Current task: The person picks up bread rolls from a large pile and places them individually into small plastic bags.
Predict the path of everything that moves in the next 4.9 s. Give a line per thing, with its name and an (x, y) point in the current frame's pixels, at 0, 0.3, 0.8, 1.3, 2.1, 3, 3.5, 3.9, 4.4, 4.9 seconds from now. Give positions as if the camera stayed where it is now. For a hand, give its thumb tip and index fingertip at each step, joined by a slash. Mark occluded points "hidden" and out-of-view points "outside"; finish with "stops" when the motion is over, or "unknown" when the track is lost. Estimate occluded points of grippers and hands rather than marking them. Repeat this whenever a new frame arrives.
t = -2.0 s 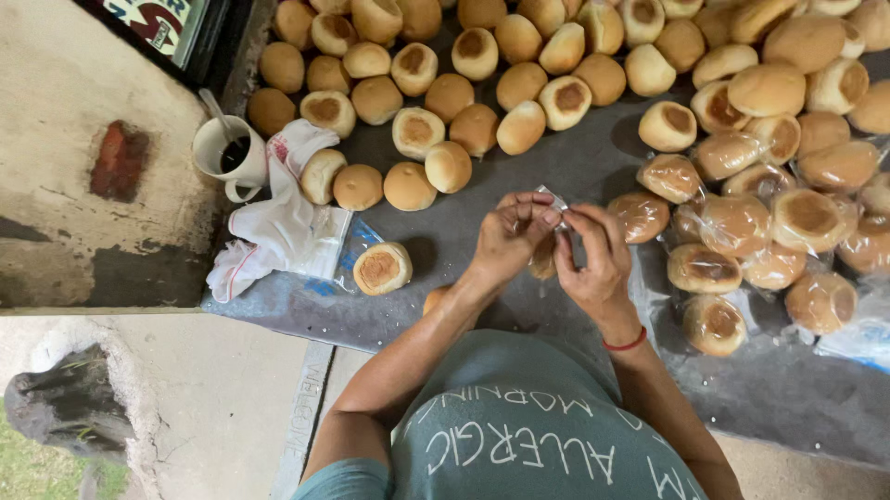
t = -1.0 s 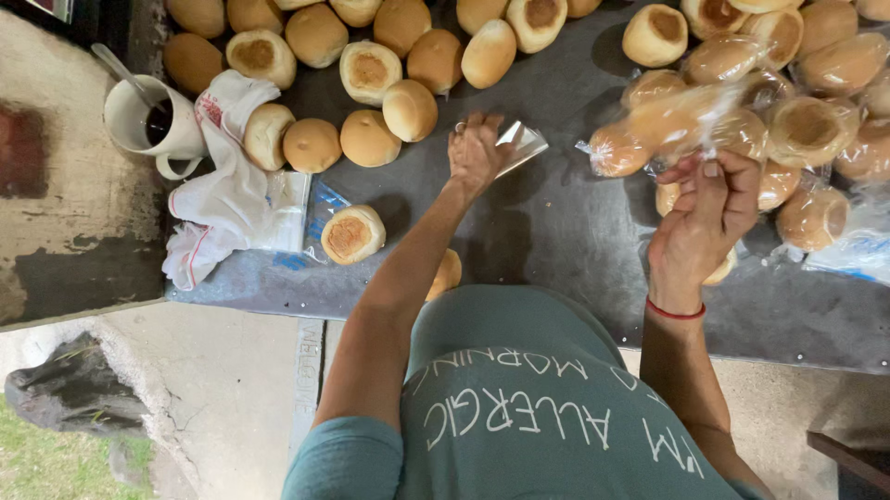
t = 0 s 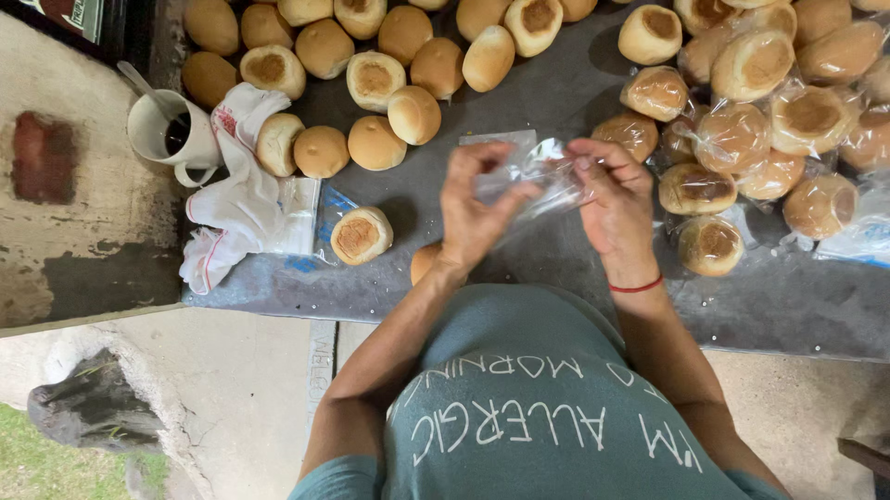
bread roll with browned base: (651, 33) (651, 33) (651, 33) (651, 33) (635, 32) (502, 189) (512, 243) (504, 220) (539, 253) (514, 230)
small clear plastic bag: (540, 183) (533, 194) (547, 204) (518, 228) (501, 222) (508, 237) (512, 227) (507, 223) (536, 248) (514, 228)
left hand: (542, 200)/(521, 160) (525, 163)/(522, 122) (511, 158)/(521, 155) (525, 167)/(521, 166) (467, 185)/(464, 158) (496, 213)/(509, 150) (506, 197)/(507, 182) (503, 165)/(501, 148) (529, 228)/(523, 225) (522, 194)/(528, 189)
right hand: (578, 163)/(574, 147) (590, 153)/(586, 141) (587, 155)/(586, 141) (543, 171)/(559, 160) (611, 59)/(639, 6) (536, 189)/(524, 165) (553, 191)/(549, 193) (554, 188)/(552, 179) (537, 196)/(528, 193) (530, 201)/(531, 186)

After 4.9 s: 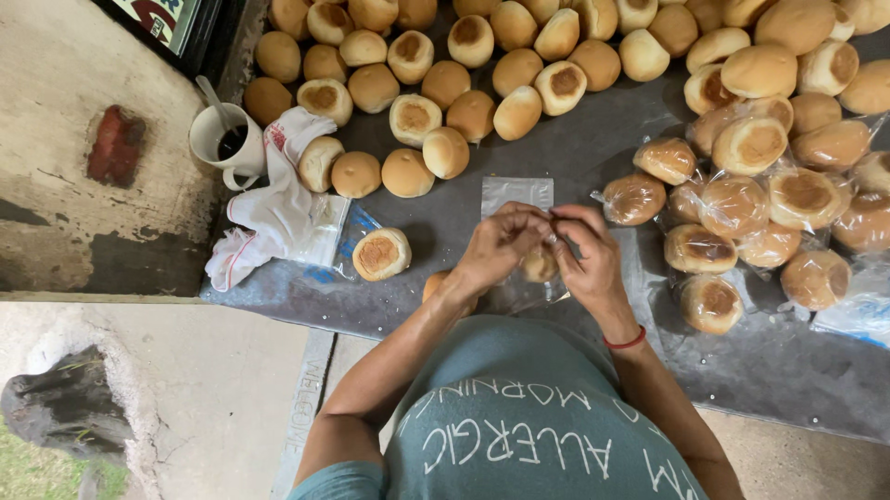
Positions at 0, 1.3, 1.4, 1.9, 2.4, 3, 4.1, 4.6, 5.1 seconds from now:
bread roll with browned base: (540, 261) (594, 108) stops
oval golden bread roll: (517, 112) (517, 112) (517, 112) (517, 112) (517, 112) (517, 112) (526, 96) (543, 132) (547, 181)
small clear plastic bag: (540, 258) (594, 110) stops
small clear plastic bag: hidden (557, 241) (581, 248) (571, 228) (551, 248) (526, 243) (445, 208) (491, 231) (537, 182)
left hand: (547, 233)/(552, 230) (553, 232)/(548, 214) (552, 222)/(549, 191) (557, 189)/(553, 200) (540, 210)/(541, 214) (528, 205)/(535, 201) (435, 175)/(426, 159) (517, 170)/(513, 123) (520, 186)/(546, 143)
right hand: (553, 241)/(555, 228) (567, 237)/(565, 240) (592, 218)/(591, 224) (612, 205)/(606, 213) (596, 199)/(600, 205) (537, 213)/(557, 200) (517, 125)/(487, 100) (570, 141)/(562, 117) (555, 215)/(555, 170)

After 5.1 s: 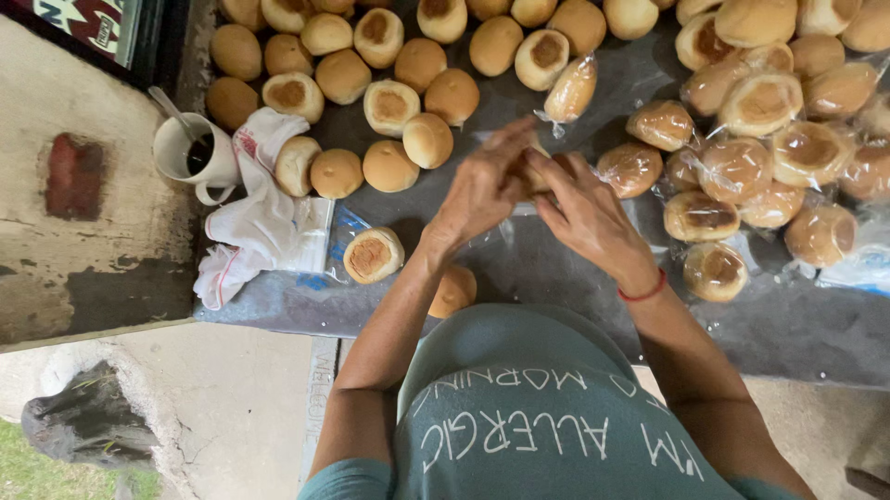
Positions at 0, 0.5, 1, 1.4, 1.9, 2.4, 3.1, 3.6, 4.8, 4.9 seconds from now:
oval golden bread roll: (528, 169) (509, 229) (563, 130) (565, 222) (537, 199) (524, 195) (608, 51) stops
round golden bread roll: (452, 290) (452, 290) (452, 290) (452, 290) (452, 290) (452, 290) (452, 290) (452, 290) (524, 200) (524, 205)
small clear plastic bag: (517, 174) (515, 212) (561, 136) (562, 216) (538, 195) (524, 191) (608, 51) stops
small clear plastic bag: hidden hidden hidden hidden hidden hidden (529, 166) (519, 187) (442, 225) (437, 234)
left hand: (502, 177)/(523, 129) (517, 180)/(519, 147) (535, 142)/(524, 141) (553, 181)/(559, 191) (537, 165)/(543, 170) (500, 144)/(500, 146) (515, 167)/(519, 164) (490, 193)/(493, 193) (515, 246)/(500, 192) (513, 247)/(503, 193)
right hand: (540, 203)/(536, 157) (563, 177)/(560, 186) (582, 158)/(581, 159) (564, 155)/(556, 151) (545, 179)/(545, 161) (582, 173)/(579, 175) (558, 170)/(560, 169) (523, 197)/(541, 175) (544, 204)/(540, 163) (540, 225)/(542, 166)

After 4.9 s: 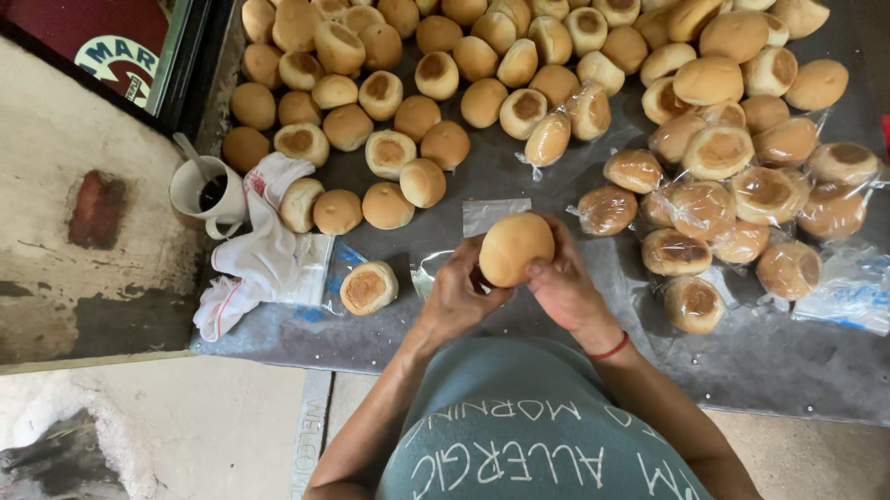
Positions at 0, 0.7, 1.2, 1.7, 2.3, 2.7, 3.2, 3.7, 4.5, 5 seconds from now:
round golden bread roll: (516, 249) (502, 263) (513, 286) (507, 237) (528, 302) (508, 289) (517, 268) (627, 100) stops
small clear plastic bag: (437, 272) (506, 280) (508, 279) (507, 240) (526, 298) (509, 287) (517, 266) (627, 100) stops
small clear plastic bag: hidden hidden hidden hidden hidden hidden hidden (512, 228) (538, 249) (470, 251)
left hand: (506, 288)/(497, 238) (498, 300)/(515, 255) (491, 263)/(492, 252) (497, 261)/(502, 263) (517, 291)/(517, 285) (508, 279)/(506, 267) (508, 225)/(504, 226) (498, 224)/(496, 217) (524, 229)/(517, 232) (442, 256)/(442, 258)
right hand: (531, 266)/(531, 215) (519, 290)/(504, 263) (546, 262)/(544, 259) (511, 297)/(508, 289) (531, 268)/(521, 262) (522, 282)/(514, 266) (558, 254)/(558, 255) (602, 228)/(600, 221) (541, 218)/(547, 229) (479, 222)/(483, 219)

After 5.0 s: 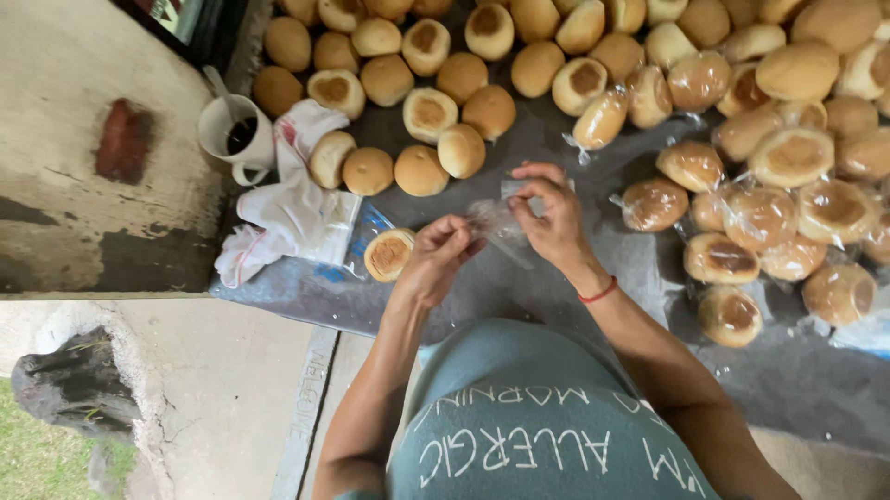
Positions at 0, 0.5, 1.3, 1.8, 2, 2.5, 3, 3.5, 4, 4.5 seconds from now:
pale bread roll with browned base: (460, 150) (469, 151) (543, 214) (585, 203) (564, 205) (592, 206) (572, 220) (527, 206) (534, 255) (546, 196)
small clear plastic bag: (498, 229) (406, 239) (461, 140) (474, 227) (538, 207) (489, 223) (523, 194) (532, 208) (535, 249) (543, 198)
left hand: (468, 230)/(468, 233) (425, 226)/(429, 207) (536, 215)/(552, 162) (533, 229)/(543, 165) (532, 223)/(547, 162) (550, 235)/(564, 169) (542, 230)/(557, 180) (528, 242)/(559, 197) (522, 216)/(520, 211) (531, 202)/(539, 205)
right hand: (512, 200)/(517, 197) (468, 147)/(476, 115) (506, 221)/(512, 177) (563, 212)/(596, 169) (551, 215)/(582, 182) (584, 213)/(589, 177) (547, 226)/(579, 195) (546, 237)/(541, 211) (577, 231)/(580, 233) (546, 242)/(544, 234)

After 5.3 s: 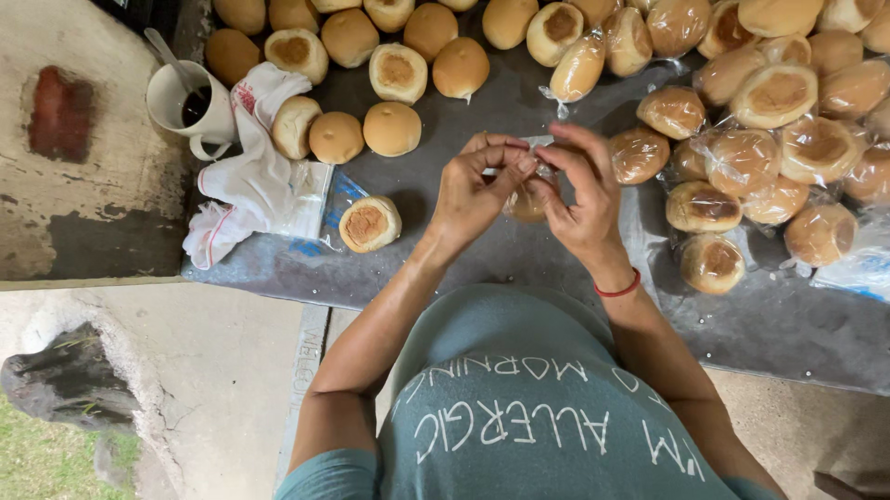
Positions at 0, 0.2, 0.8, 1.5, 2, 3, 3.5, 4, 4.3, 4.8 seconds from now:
pale bread roll with browned base: (527, 200) (540, 196) (705, 43) stops
round golden bread roll: (392, 128) (392, 128) (392, 128) (392, 128) (392, 128) (392, 128) (392, 128) (439, 171) (546, 83) (484, 118)
small clear plastic bag: (527, 194) (540, 191) (705, 43) stops
small clear plastic bag: hidden hidden (524, 177) (527, 189) (519, 196) (456, 192) (393, 158) (343, 105) (418, 113) (467, 134)
left hand: (529, 167)/(535, 164) (541, 154)/(543, 150) (502, 159)/(505, 159) (525, 174)/(519, 173) (511, 175)/(509, 176) (434, 168)/(439, 170) (372, 131)/(374, 141) (340, 110)/(350, 101) (452, 132)/(450, 85) (456, 134)/(474, 66)
right hand: (532, 178)/(544, 154) (566, 163)/(566, 161) (683, 164)/(682, 159) (543, 186)/(537, 178) (561, 173)/(556, 182) (486, 133)/(503, 128) (447, 154)/(436, 136) (438, 168)/(447, 133) (565, 108)/(592, 66) (480, 158)/(489, 89)

